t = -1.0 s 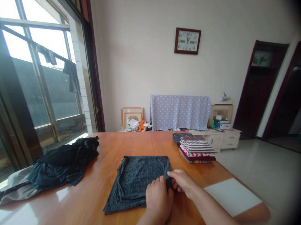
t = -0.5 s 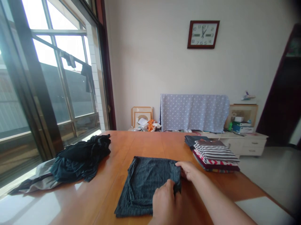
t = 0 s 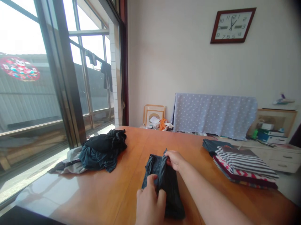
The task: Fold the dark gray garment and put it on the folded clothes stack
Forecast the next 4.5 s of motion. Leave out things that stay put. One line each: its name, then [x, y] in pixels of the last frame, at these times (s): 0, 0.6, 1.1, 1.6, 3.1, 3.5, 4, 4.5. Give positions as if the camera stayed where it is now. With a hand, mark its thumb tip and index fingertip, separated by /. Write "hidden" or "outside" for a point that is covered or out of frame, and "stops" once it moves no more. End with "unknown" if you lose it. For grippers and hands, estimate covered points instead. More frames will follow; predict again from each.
dark gray heathered garment: [162, 184] [157, 189] [159, 187] [160, 186] [157, 184] [157, 183] [157, 183] [159, 185]
left hand: [159, 192]/[157, 180] [143, 198]/[144, 184] [146, 184]/[149, 176] [156, 193]/[155, 180] [143, 172]/[142, 173] [146, 174]/[141, 175] unknown
right hand: [165, 156]/[166, 155] [150, 161]/[150, 161] [162, 157]/[161, 157] [160, 169]/[160, 162] [176, 174]/[178, 180] [174, 182]/[176, 187] [169, 178]/[172, 177] unknown

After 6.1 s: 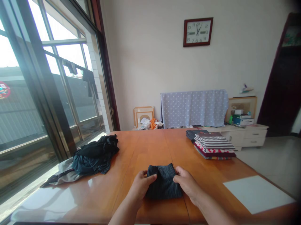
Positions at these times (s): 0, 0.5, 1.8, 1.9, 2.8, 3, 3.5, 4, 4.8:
left hand: [157, 175]/[154, 173] [155, 179]/[151, 179] [147, 163]/[146, 164] [147, 165]/[147, 165] [162, 176]/[163, 168] [162, 177]/[161, 167] [162, 178]/[161, 167] [144, 170]/[145, 168] [155, 176]/[148, 177]
right hand: [175, 181]/[172, 176] [174, 181]/[171, 180] [174, 165]/[176, 171] [173, 165]/[174, 168] [163, 172]/[161, 165] [164, 174]/[163, 165] [164, 175]/[164, 165] [177, 172]/[175, 167] [173, 184]/[170, 177]

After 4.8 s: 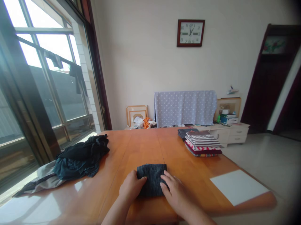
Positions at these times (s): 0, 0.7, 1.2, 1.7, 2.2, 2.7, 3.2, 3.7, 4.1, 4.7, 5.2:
dark gray heathered garment: [152, 180] [152, 179] [152, 177] [153, 178] [170, 168] [200, 136] [205, 131] [203, 132] [203, 132] [204, 131] [198, 132]
left hand: [145, 177]/[139, 178] [146, 176]/[145, 175] [147, 169]/[145, 169] [149, 172]/[148, 165] [164, 160]/[162, 153] [191, 132]/[188, 128] [200, 127]/[197, 125] [197, 127]/[194, 127] [196, 128]/[192, 127] [201, 128]/[201, 126] [201, 132]/[199, 131]
right hand: [163, 184]/[161, 177] [164, 184]/[161, 176] [164, 184]/[162, 176] [168, 178]/[168, 166] [184, 174]/[176, 167] [214, 134]/[208, 133] [217, 128]/[214, 130] [217, 131]/[215, 130] [216, 130]/[215, 129] [214, 128]/[211, 126] [202, 131]/[199, 129]

